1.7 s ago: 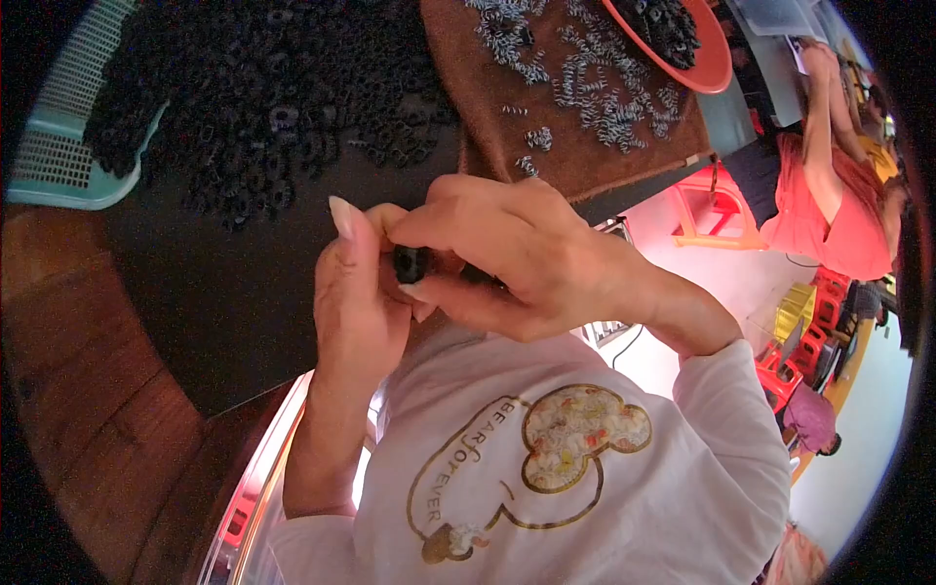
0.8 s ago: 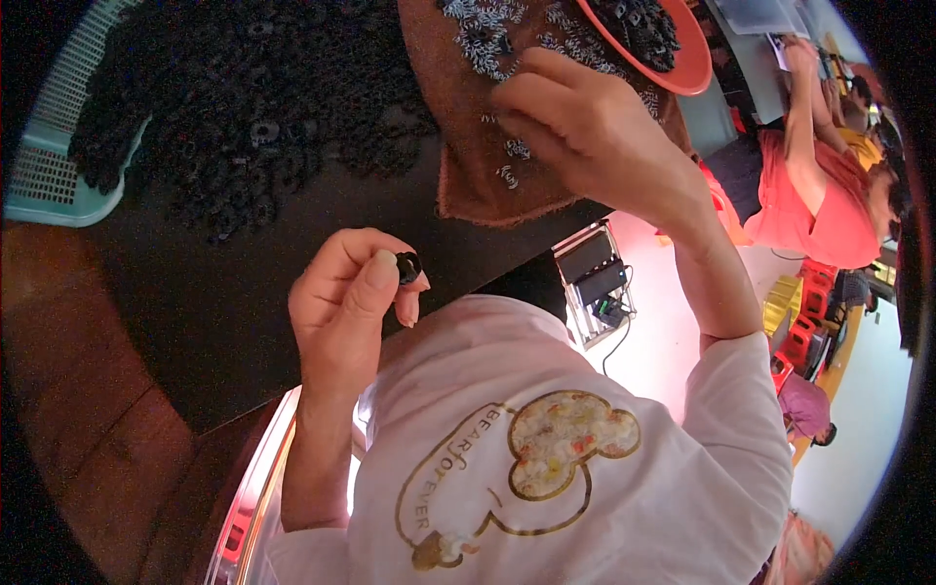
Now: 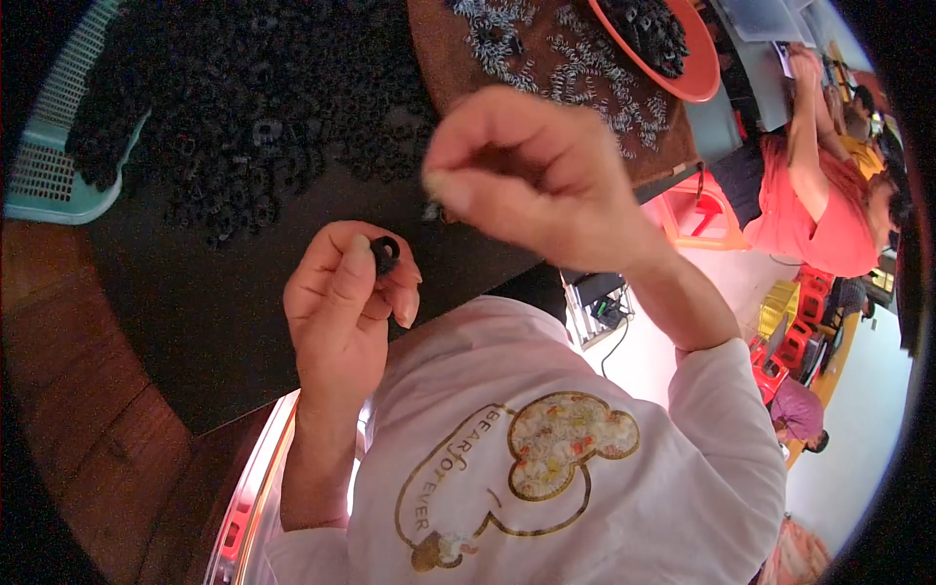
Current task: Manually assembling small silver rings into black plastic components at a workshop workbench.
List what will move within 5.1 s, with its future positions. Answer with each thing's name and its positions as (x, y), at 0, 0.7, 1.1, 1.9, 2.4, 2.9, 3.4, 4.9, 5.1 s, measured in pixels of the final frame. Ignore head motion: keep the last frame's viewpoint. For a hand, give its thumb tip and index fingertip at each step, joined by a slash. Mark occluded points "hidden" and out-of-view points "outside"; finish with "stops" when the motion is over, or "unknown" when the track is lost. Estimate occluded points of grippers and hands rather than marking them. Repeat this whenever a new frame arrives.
black plastic housing: (383, 254) (380, 251) (399, 266) (395, 269) (388, 266) (384, 263) (381, 260) (399, 270) (402, 267)
small silver spring: (431, 212) (382, 254) (388, 259) (400, 269) (393, 266) hidden hidden hidden hidden
small black plastic insert: (515, 45) (515, 45) (515, 45) (514, 46) (539, 39) (480, 117) (394, 251) (408, 273) (410, 269)
left hand: (353, 244)/(390, 247) (332, 238)/(373, 237) (362, 254)/(400, 249) (367, 262)/(402, 270) (358, 263)/(397, 267) unknown
right hand: (444, 189)/(446, 174) (404, 270)/(390, 238) (413, 287)/(393, 247) (528, 55)/(538, 45) (542, 55)/(553, 39) (543, 63)/(534, 46) (430, 252)/(412, 248) (428, 271)/(424, 272) (431, 270)/(425, 266)

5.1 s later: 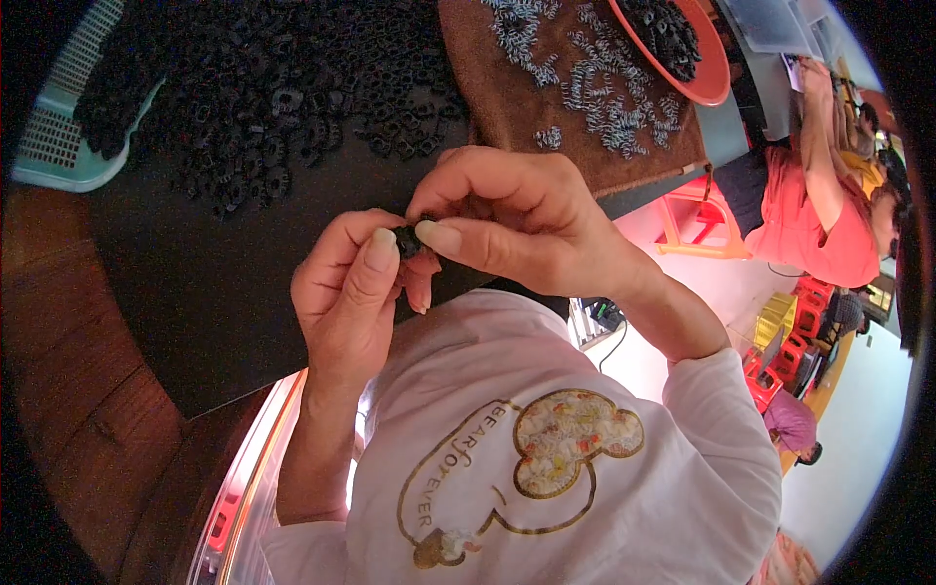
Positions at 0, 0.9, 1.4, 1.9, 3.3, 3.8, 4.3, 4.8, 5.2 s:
black plastic housing: (405, 240) (401, 237) (406, 241) (404, 243) (409, 240) (405, 239) (420, 255) stops
left hand: (374, 238)/(406, 228) (371, 240)/(400, 226) (379, 252)/(399, 210) (368, 235)/(405, 226) (381, 232)/(409, 233) (381, 237)/(397, 221) (402, 248)/(421, 255) (403, 269)/(425, 264) (403, 256)/(419, 263)
right hand: (439, 241)/(432, 238) (441, 244)/(427, 229) (448, 241)/(446, 227) (453, 243)/(441, 236) (444, 248)/(448, 246) (439, 241)/(443, 240) (454, 251)/(452, 249) (432, 260)/(427, 248) (430, 263)/(429, 233)

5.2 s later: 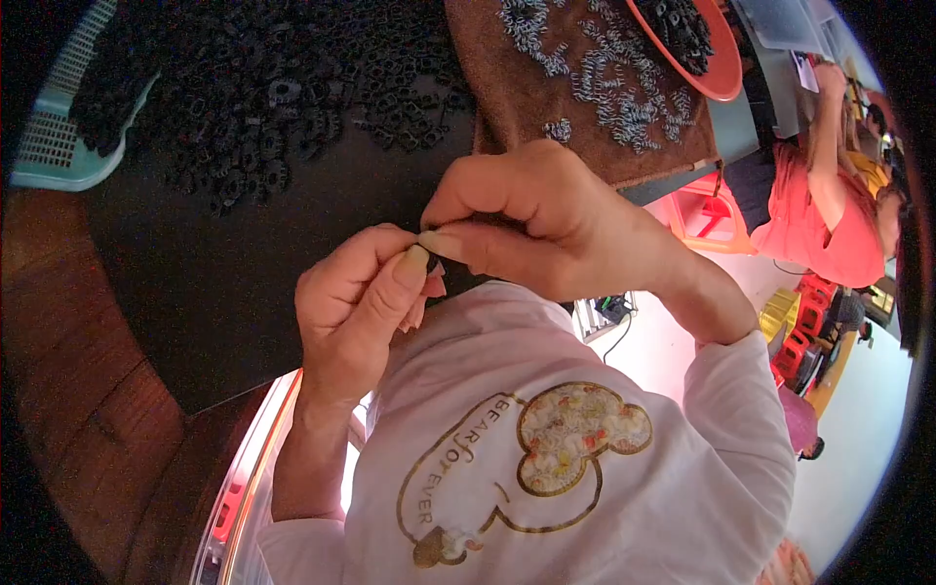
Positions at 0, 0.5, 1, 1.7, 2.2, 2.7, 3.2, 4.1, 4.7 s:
black plastic housing: (430, 259) (435, 245) (436, 236) (419, 221) (438, 241) (719, 4) hidden hidden hidden
left hand: (417, 257)/(434, 264) (408, 244)/(432, 242) (411, 250)/(428, 231) (394, 227)/(417, 219) (407, 237)/(429, 233) (408, 241)/(447, 258) (419, 247)/(450, 265) (412, 260)/(441, 265) (402, 257)/(438, 263)
right hand: (446, 265)/(445, 235) (449, 281)/(451, 219) (447, 258)/(436, 197) (435, 246)/(464, 204) (448, 261)/(475, 230) (715, 16)/(717, 2) (566, 78)/(554, 52) (333, 141)/(337, 123) (313, 152)/(301, 129)

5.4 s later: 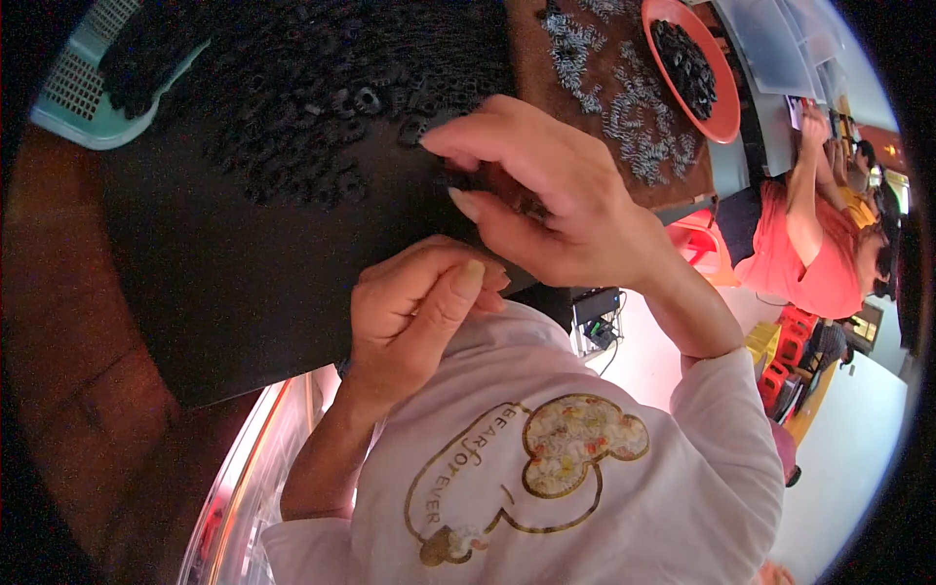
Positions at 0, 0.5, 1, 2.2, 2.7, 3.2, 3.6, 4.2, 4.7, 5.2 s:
black plastic housing: (453, 181) (460, 243) (452, 257) (450, 275) (457, 261) (446, 272) (466, 282) (463, 272) (459, 269) (454, 262)
left hand: (472, 271)/(489, 276) (418, 246)/(462, 240) (406, 257)/(441, 234) (424, 267)/(427, 209) (410, 264)/(444, 236) (395, 256)/(435, 246) (420, 275)/(450, 263) (431, 269)/(461, 262) (426, 269)/(457, 255) (420, 257)/(450, 240)
right hand: (472, 193)/(433, 147) (486, 251)/(460, 215) (473, 267)/(461, 229) (486, 283)/(465, 232) (477, 282)/(461, 247) (481, 286)/(463, 250) (491, 291)/(483, 260) (626, 113)/(614, 98) (625, 121)/(609, 98) (530, 257)/(533, 245)

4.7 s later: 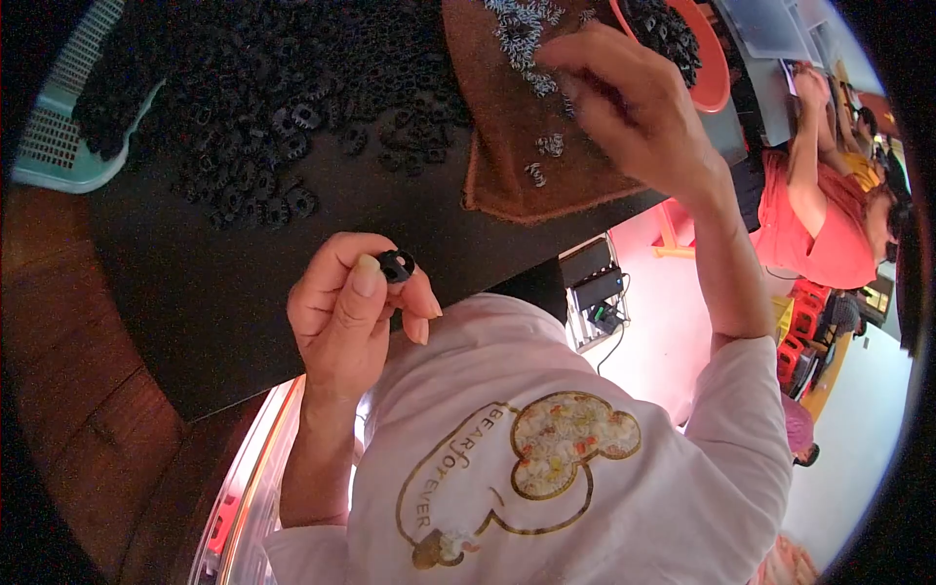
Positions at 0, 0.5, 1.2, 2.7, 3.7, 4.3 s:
black plastic housing: (395, 266) (396, 258) (406, 242) (433, 270) hidden (430, 273)
small silver spring: hidden (454, 260) (410, 241) (439, 270) hidden (436, 272)
left hand: (358, 270)/(395, 251) (357, 257)/(392, 236) (366, 239)/(400, 226) (411, 269)/(436, 265) unknown
right hand: (577, 85)/(553, 61) (459, 249)/(467, 235) (439, 252)/(416, 217) (457, 143)/(439, 131) (437, 157)/(438, 147) (434, 148)/(429, 135)

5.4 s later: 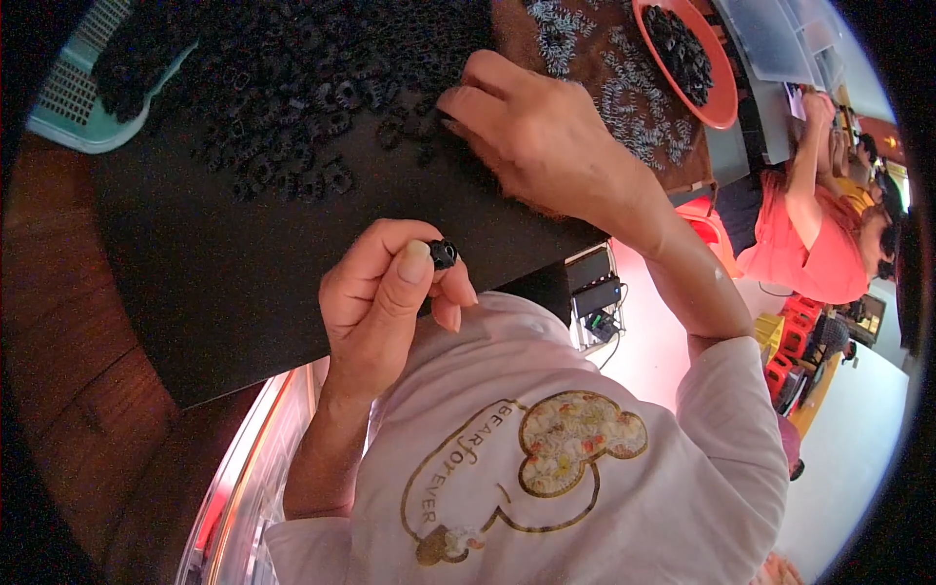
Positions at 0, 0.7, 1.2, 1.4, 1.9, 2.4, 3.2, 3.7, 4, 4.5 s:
black plastic housing: hidden (430, 250) (426, 254) (421, 255) (438, 261) (442, 258) (416, 240) (401, 259) (387, 268) hidden
small silver spring: hidden (437, 250) (433, 254) (428, 254) (445, 259) (447, 257) (423, 239) (408, 260) (394, 268) hidden
right hand: (478, 137)/(478, 123) (461, 192)/(486, 176) (461, 183)/(456, 155) (463, 192)/(481, 177) (464, 230)/(481, 218) (494, 200)/(487, 180) (462, 252)/(453, 202) (576, 100)/(575, 83) (615, 83)/(608, 59) (604, 110)/(608, 84)

